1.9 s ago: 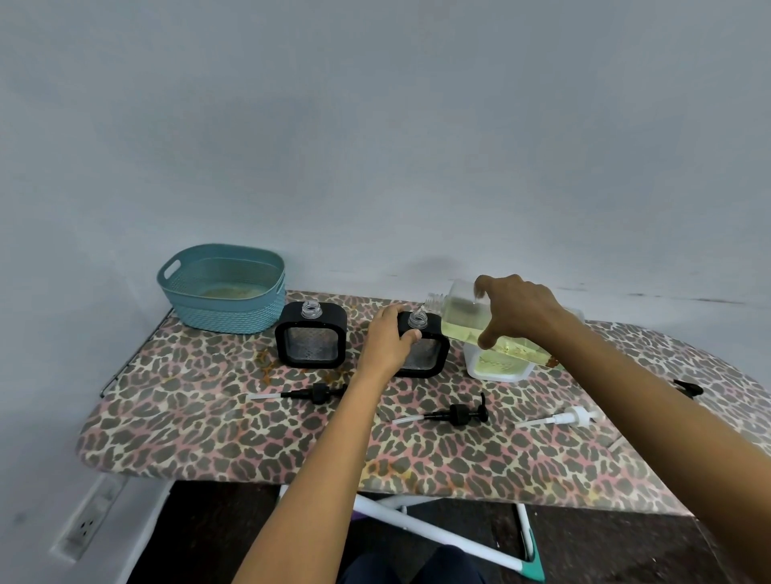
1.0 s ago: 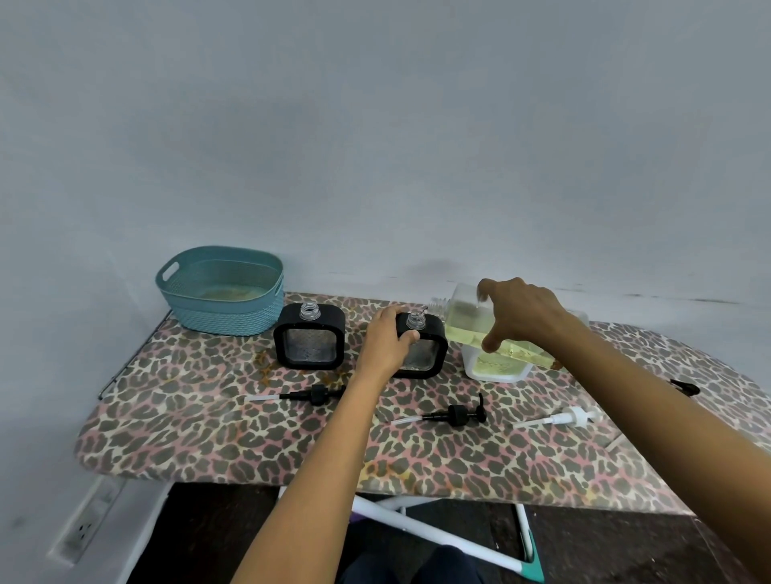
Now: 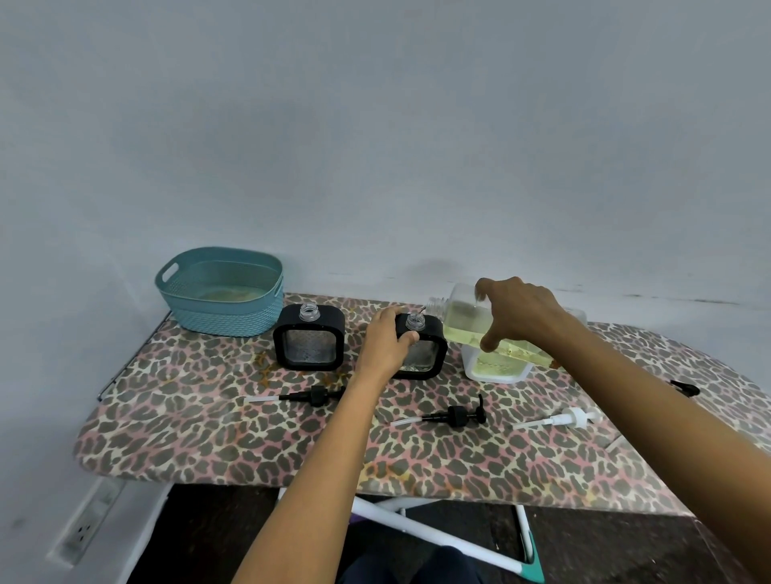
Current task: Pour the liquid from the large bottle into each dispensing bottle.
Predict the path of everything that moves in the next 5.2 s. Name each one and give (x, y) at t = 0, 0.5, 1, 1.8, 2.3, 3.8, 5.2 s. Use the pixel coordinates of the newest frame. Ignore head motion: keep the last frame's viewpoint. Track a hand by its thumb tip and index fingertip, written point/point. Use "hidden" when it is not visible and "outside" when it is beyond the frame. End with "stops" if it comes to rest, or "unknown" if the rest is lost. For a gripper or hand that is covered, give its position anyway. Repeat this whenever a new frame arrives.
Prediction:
large clear plastic bottle: (508, 325) (508, 324) (507, 323) (507, 322) (508, 320) (509, 320) (473, 314)
left hand: (417, 329)/(402, 307) (417, 329)/(402, 307) (416, 329)/(401, 307) (415, 329)/(401, 305) (416, 329)/(402, 304) (415, 329)/(401, 305) (406, 325)/(387, 297)
right hand: (482, 347)/(478, 293) (482, 348)/(478, 292) (481, 348)/(477, 292) (481, 346)/(477, 290) (483, 344)/(479, 289) (485, 344)/(479, 289) (445, 332)/(460, 287)

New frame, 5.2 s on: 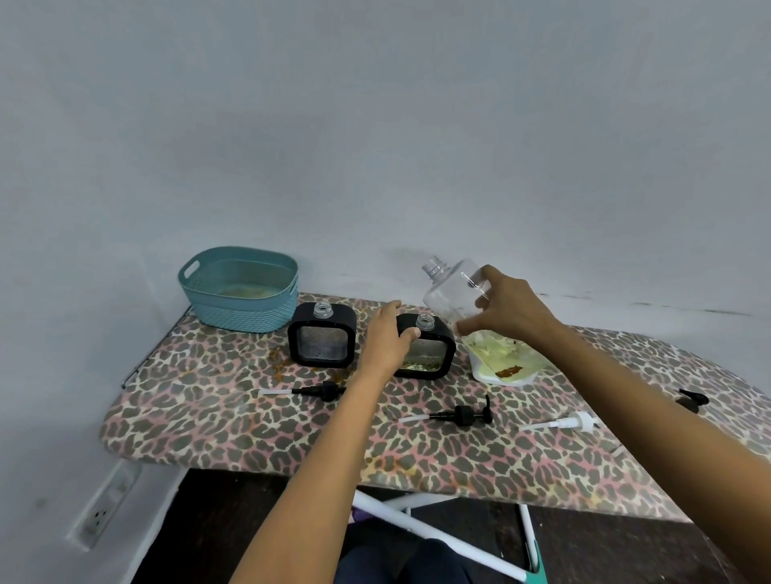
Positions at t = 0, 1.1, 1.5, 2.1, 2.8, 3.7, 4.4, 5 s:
large clear plastic bottle: (482, 315) (394, 323) (399, 319) (398, 314) (398, 311) (398, 307) stops
left hand: (417, 324)/(399, 298) (322, 316)/(305, 294) stops
right hand: (454, 332)/(470, 289) (372, 339)/(378, 291) (375, 337)/(381, 288) (374, 335)/(377, 284) stops

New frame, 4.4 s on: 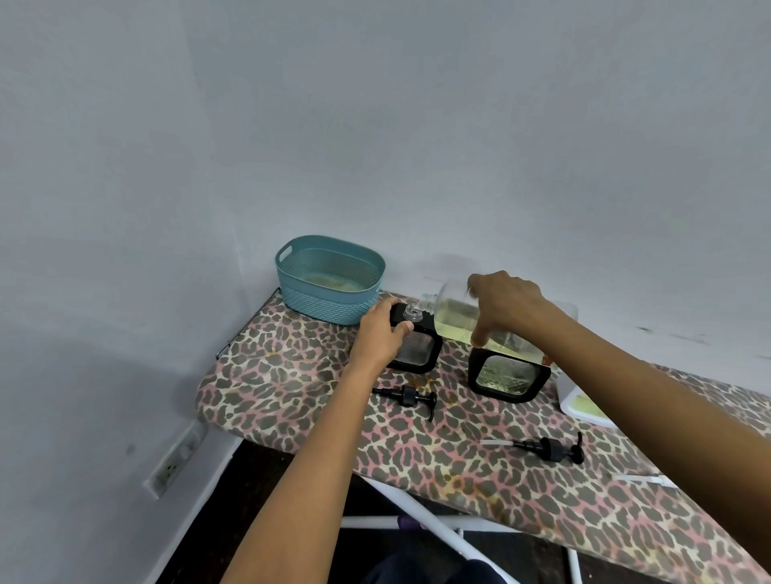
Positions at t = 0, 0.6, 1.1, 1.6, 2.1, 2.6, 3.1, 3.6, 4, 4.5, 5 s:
large clear plastic bottle: (500, 323) (499, 321) (498, 319) (500, 318) (501, 315) (501, 312) (502, 311) (501, 307) (500, 305) (497, 299) (496, 292)
right hand: (473, 347)/(474, 295) (472, 345)/(473, 293) (472, 344)/(471, 293) (474, 343)/(472, 290) (475, 343)/(474, 290) (476, 342)/(474, 290) (479, 340)/(475, 289) (482, 335)/(474, 285) (483, 331)/(474, 284) (482, 327)/(473, 281) (486, 317)/(470, 274)

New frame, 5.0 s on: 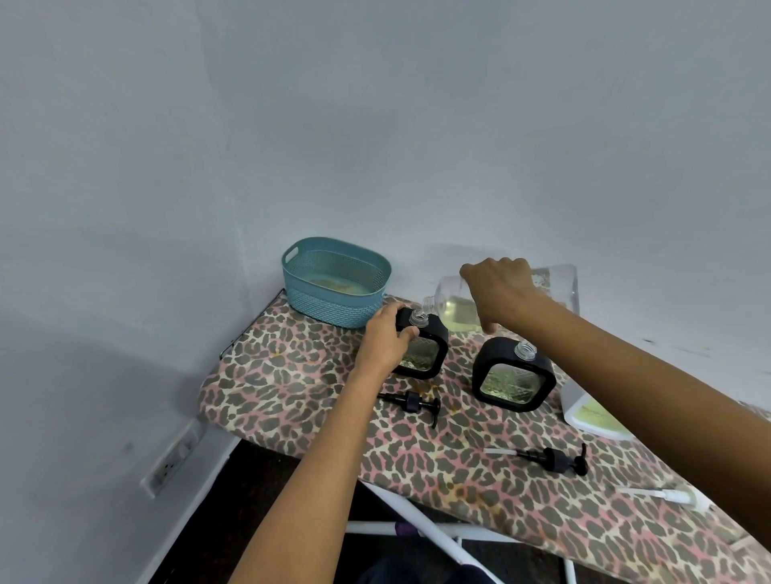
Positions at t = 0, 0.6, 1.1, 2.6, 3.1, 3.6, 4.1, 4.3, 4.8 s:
large clear plastic bottle: (504, 300) (504, 295) (504, 292) (496, 278) (490, 275) (486, 269) stops
right hand: (493, 325)/(478, 282) (496, 301)/(476, 276) (494, 293)/(475, 272) (481, 277)/(462, 275) (470, 270)/(455, 273) (466, 269)/(444, 277) (462, 265)/(441, 268) stops

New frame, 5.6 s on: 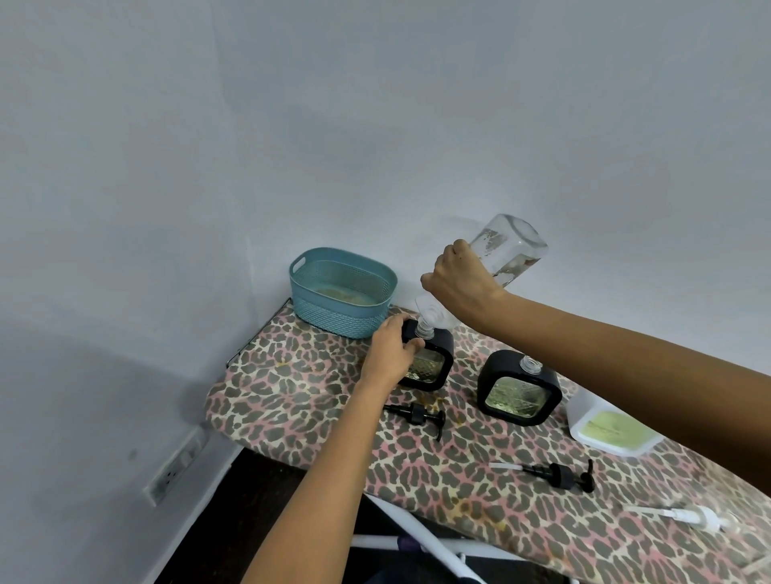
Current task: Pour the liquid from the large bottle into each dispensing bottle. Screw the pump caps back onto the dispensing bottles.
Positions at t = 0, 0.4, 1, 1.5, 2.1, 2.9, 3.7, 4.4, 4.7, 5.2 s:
large clear plastic bottle: (481, 272) (492, 282) (511, 328) (624, 380) outside outside outside stops
white pump cap: (688, 517) (688, 517) (688, 517) (688, 517) (688, 517) (688, 517) outside outside outside (688, 397)
left hand: (423, 336)/(409, 314) (423, 337)/(412, 315) (446, 318)/(429, 292) (555, 360)/(531, 332) (658, 447)/(633, 410) (680, 483)/(651, 441) (628, 463)/(604, 419) (630, 421)/(611, 377) (625, 412)/(608, 374) (618, 406)/(603, 377)
right hand: (456, 273)/(447, 282) (471, 277)/(457, 279) (481, 340)/(500, 288) (591, 369)/(626, 340) (765, 429)/outside (769, 466)/outside (696, 521)/(683, 500) (752, 386)/(730, 366) (695, 373)/(691, 367) (658, 397)/(621, 378)

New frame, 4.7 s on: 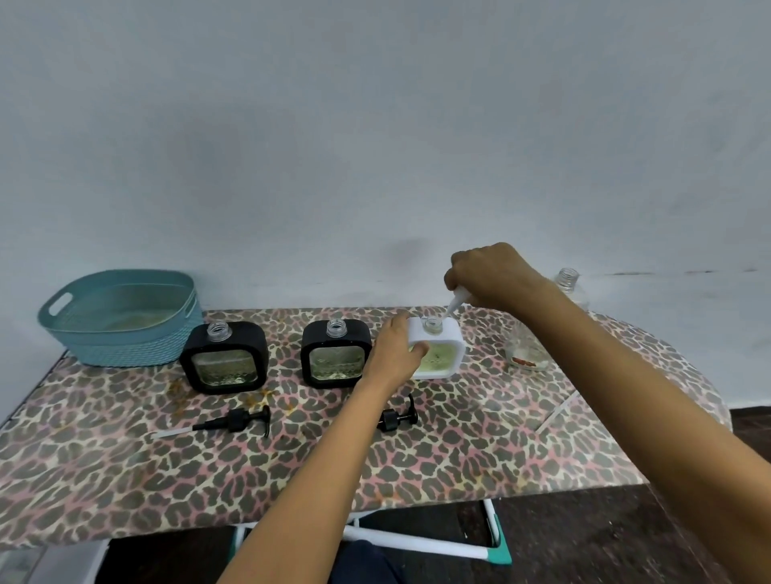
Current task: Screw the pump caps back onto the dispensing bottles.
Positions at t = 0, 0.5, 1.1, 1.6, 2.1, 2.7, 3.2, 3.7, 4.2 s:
white pump cap: (459, 299) (432, 316) (434, 316) (433, 317) (432, 318) (432, 317) (434, 318) (431, 319) hidden
black pump cap: (388, 420) (388, 420) (388, 420) (388, 420) (388, 420) (388, 420) (388, 420) (381, 422) (407, 313)
left hand: (424, 340)/(409, 311) (422, 337)/(409, 315) (421, 338)/(410, 314) (422, 338)/(410, 314) (420, 340)/(409, 316) (421, 340)/(408, 315) (424, 343)/(407, 315) (345, 322)/(311, 292) (316, 341)/(304, 319)
right hand: (459, 288)/(458, 283) (448, 317)/(420, 310) (424, 331)/(436, 311) (427, 327)/(437, 296) (431, 327)/(445, 300) (429, 325)/(428, 316) (425, 324)/(439, 308) (386, 434)/(372, 397) (406, 325)/(405, 302)

